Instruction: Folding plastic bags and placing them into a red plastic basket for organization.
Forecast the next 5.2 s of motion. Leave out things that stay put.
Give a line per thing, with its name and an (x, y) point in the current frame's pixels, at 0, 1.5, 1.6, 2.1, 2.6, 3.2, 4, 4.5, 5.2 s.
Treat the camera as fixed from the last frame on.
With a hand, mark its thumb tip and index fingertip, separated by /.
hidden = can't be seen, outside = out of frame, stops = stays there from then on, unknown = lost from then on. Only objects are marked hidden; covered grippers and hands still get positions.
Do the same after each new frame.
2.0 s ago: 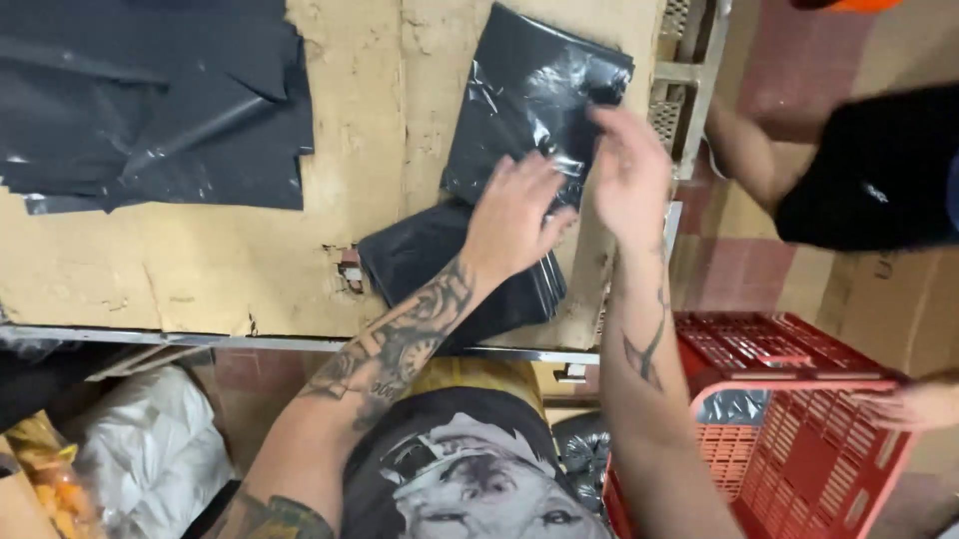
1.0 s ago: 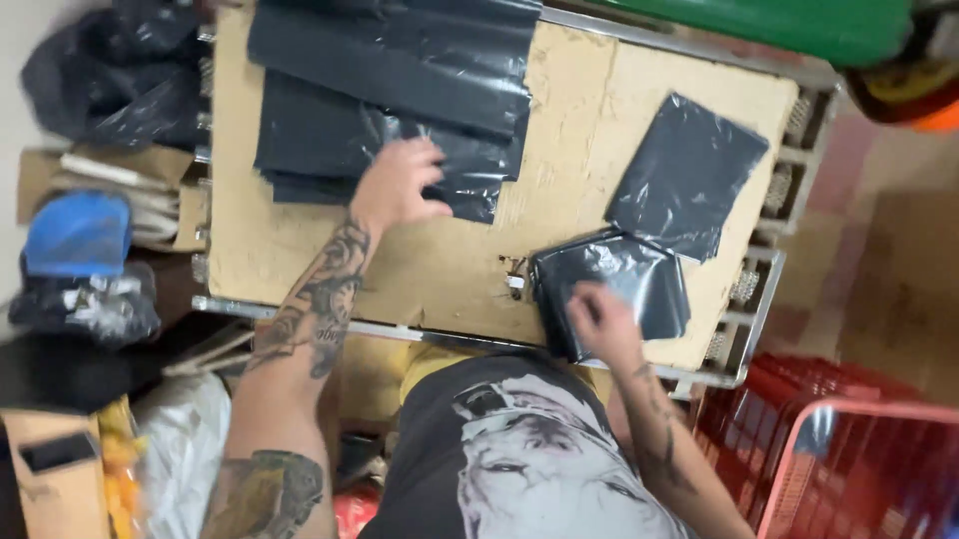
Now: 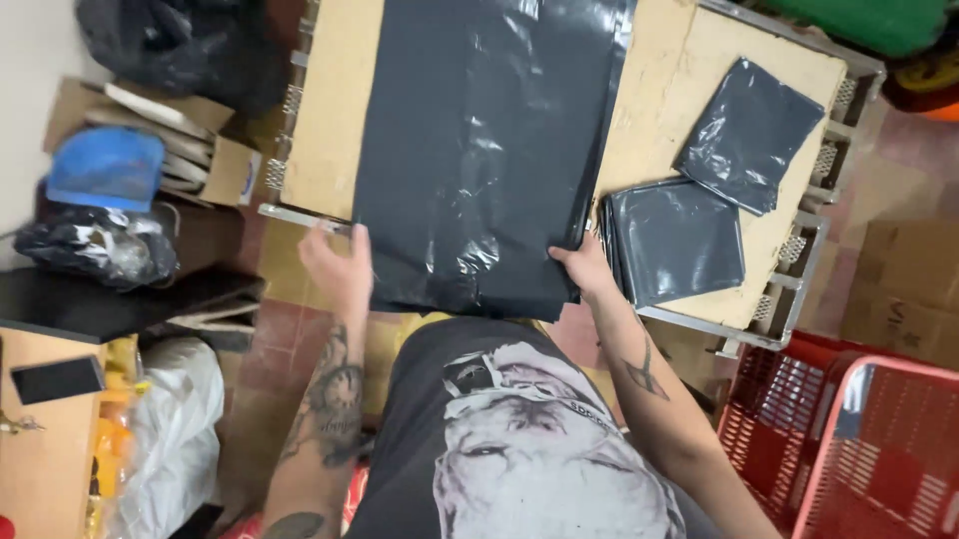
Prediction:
folded black plastic bag: (748, 135) (748, 135) (748, 135) (748, 135) (748, 135) (748, 135) (748, 135) (748, 135) (721, 133)
black plastic bag: (487, 157) (484, 127) (482, 117) (461, 101) (480, 105) (477, 101) (517, 124) (593, 160) (668, 245)
left hand: (373, 222)/(345, 221) (407, 85)/(390, 75) (411, 81)/(398, 78) (374, 46)/(384, 59) (485, 79)/(490, 49) (396, 127)/(333, 90) (488, 164)/(475, 124) (500, 162)/(502, 147) (615, 205)/(601, 205)
right hand: (545, 247)/(558, 227) (557, 111)/(578, 103) (566, 102)/(585, 89) (581, 117)/(572, 111) (510, 110)/(506, 67) (425, 68)/(459, 34) (501, 121)/(503, 71) (647, 166)/(665, 144) (759, 127)/(774, 90)

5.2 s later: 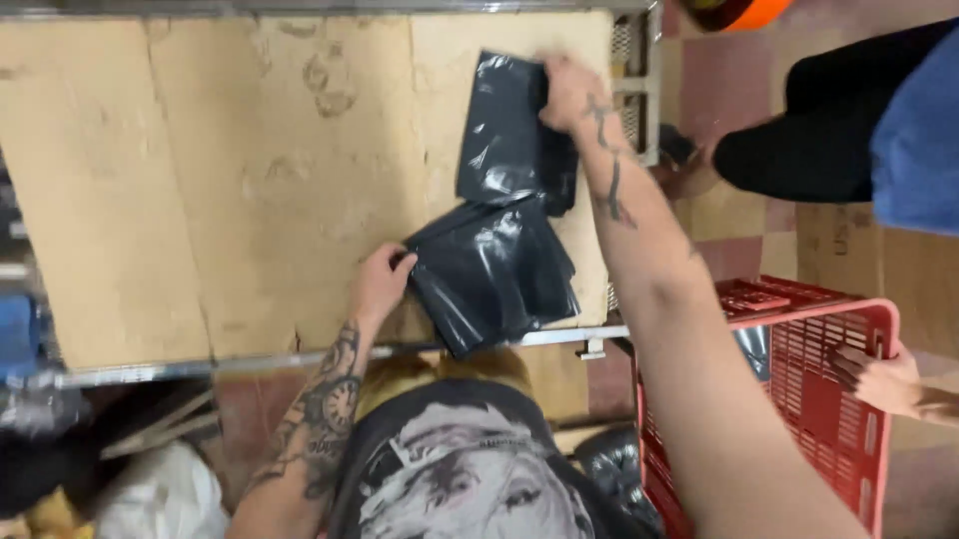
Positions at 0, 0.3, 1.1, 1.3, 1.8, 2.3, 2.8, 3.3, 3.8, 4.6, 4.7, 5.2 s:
folded black plastic bag: (512, 132) (502, 106) (491, 271) hidden hidden hidden hidden hidden hidden hidden hidden hidden
stack of folded black plastic bags: (498, 275) (498, 275) (484, 260) (478, 237) (481, 249) (492, 246) (749, 448) (791, 374) (696, 338) (751, 349) (754, 355) (756, 358)
left hand: (413, 256)/(407, 256) (407, 266)/(383, 246) (436, 282)/(410, 251) (485, 267)/(474, 231) (481, 265)/(450, 226) (452, 269)/(436, 212) (674, 412)/(674, 384) (752, 369)/(785, 335) (711, 370)/(716, 338) (371, 278)/(338, 245) (373, 280)/(337, 235) (380, 301)/(341, 243)
right hand: (548, 114)/(548, 68) (575, 104)/(574, 96) (538, 266)/(558, 223) (496, 264)/(481, 229) (499, 259)/(491, 208) (508, 255)/(545, 223) (828, 500)/(833, 462) (812, 397)/(829, 369) (737, 342)/(765, 333) (730, 363)/(729, 366) (707, 360)/(711, 368) (697, 355)/(713, 368)

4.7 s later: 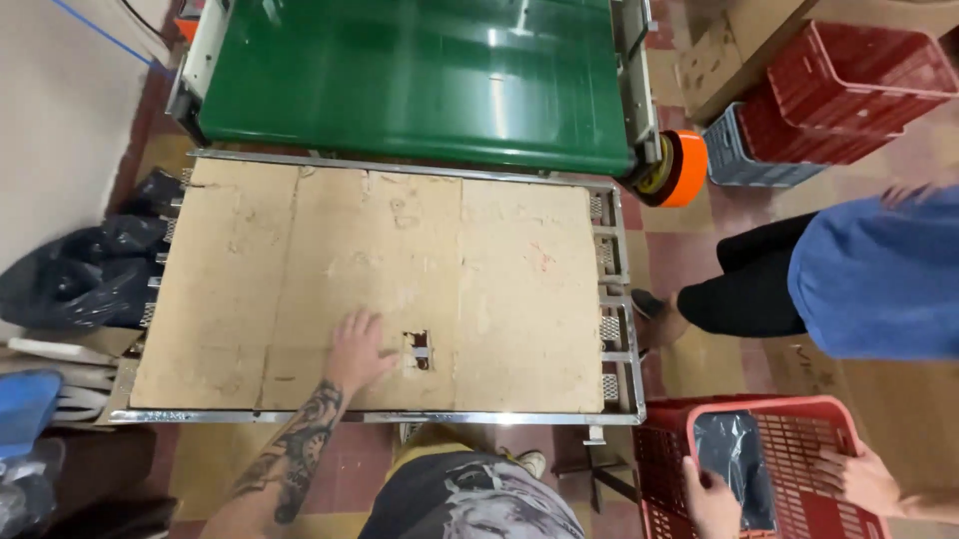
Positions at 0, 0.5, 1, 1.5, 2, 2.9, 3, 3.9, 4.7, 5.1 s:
black plastic bag: hidden hidden hidden hidden hidden hidden hidden (498, 163) (531, 359) (495, 320)
left hand: (400, 351)/(379, 314) (403, 369)/(381, 319) (394, 366)/(385, 326) (403, 369)/(385, 319) (401, 370)/(381, 318) (354, 195)/(353, 197) (343, 175)/(343, 172) (354, 270)/(354, 277) (458, 453)/(472, 433) (434, 298)/(422, 281)
right hand: (687, 459)/(696, 477) (676, 448)/(696, 470) (666, 455)/(682, 461) (666, 450)/(685, 467) (669, 453)/(693, 458) (491, 166)/(492, 170) (493, 164)/(492, 167) (523, 214)/(531, 220) (647, 496)/(659, 479) (577, 323)/(574, 330)

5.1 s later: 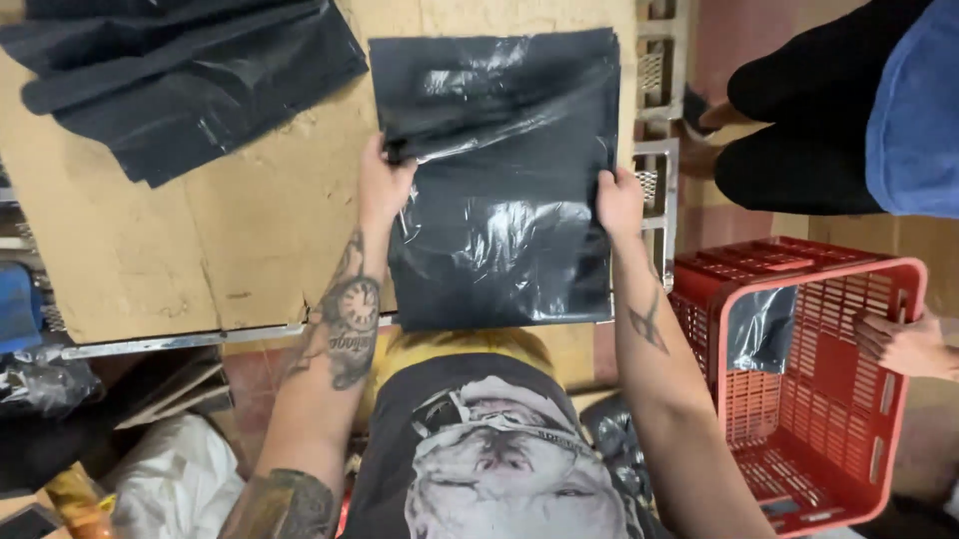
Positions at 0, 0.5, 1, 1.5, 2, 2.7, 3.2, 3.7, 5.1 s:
black plastic bag: (499, 180) (498, 167) (515, 172) (507, 167) (503, 192) (504, 185) (559, 196) (567, 206) (567, 208)
black plastic bag: (187, 75) (187, 75) (187, 75) (187, 75) (187, 75) (187, 75) (187, 75) (187, 75) (329, 189)
left hand: (412, 161)/(391, 136) (407, 137)/(360, 105) (433, 119)/(399, 102) (420, 132)/(407, 109) (405, 175)/(420, 176) (425, 204)/(379, 172) (506, 263)/(501, 258) (573, 240)/(564, 206) (257, 326)/(259, 327)
right hand: (608, 171)/(602, 178) (592, 154)/(624, 140) (589, 123)/(609, 105) (591, 119)/(598, 102) (615, 192)/(597, 186) (560, 172)/(600, 133) (514, 155)/(528, 133) (543, 178)/(528, 145) (438, 269)/(448, 247)

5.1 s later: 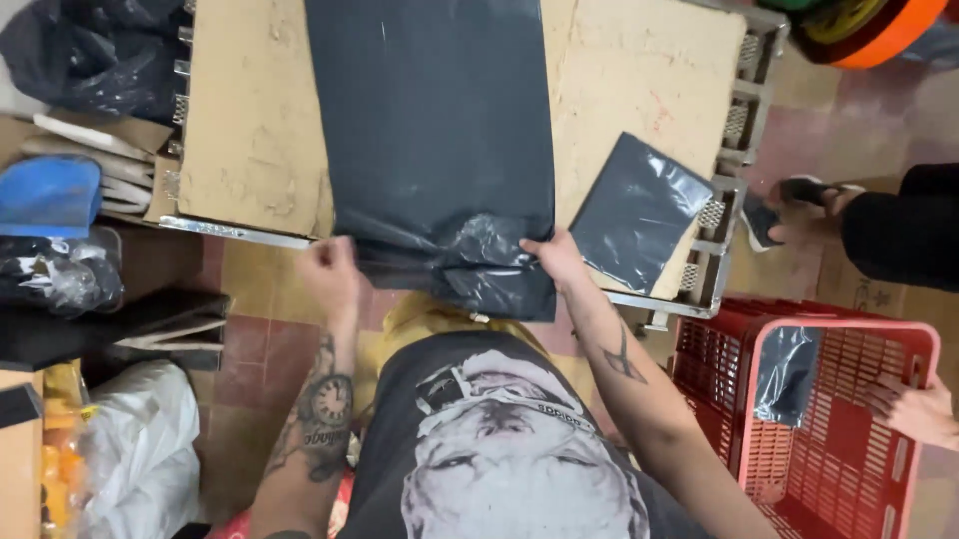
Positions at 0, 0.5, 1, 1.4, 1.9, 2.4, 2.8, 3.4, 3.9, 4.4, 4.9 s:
black plastic bag: (437, 150) (464, 202) (450, 136) (421, 101) (277, 191) (464, 103) (461, 111) (456, 98) (511, 110) (520, 102) (524, 125)
left hand: (353, 235)/(350, 239) (377, 324)/(359, 284) (341, 138)/(340, 116) (345, 70)/(320, 50) (193, 205)/(162, 199) (397, 35)/(390, 29) (376, 98)/(391, 106) (385, 106)/(342, 69) (516, 174)/(507, 159) (525, 118)/(533, 95) (482, 69)/(507, 46)
right hand: (517, 239)/(527, 226) (582, 293)/(582, 272) (582, 141)/(572, 130) (534, 72)/(561, 71) (374, 129)/(399, 117) (546, 69)/(558, 59) (568, 121)/(555, 127) (489, 100)/(526, 63) (543, 93)/(524, 85) (606, 125)/(600, 95) outside/(919, 177)

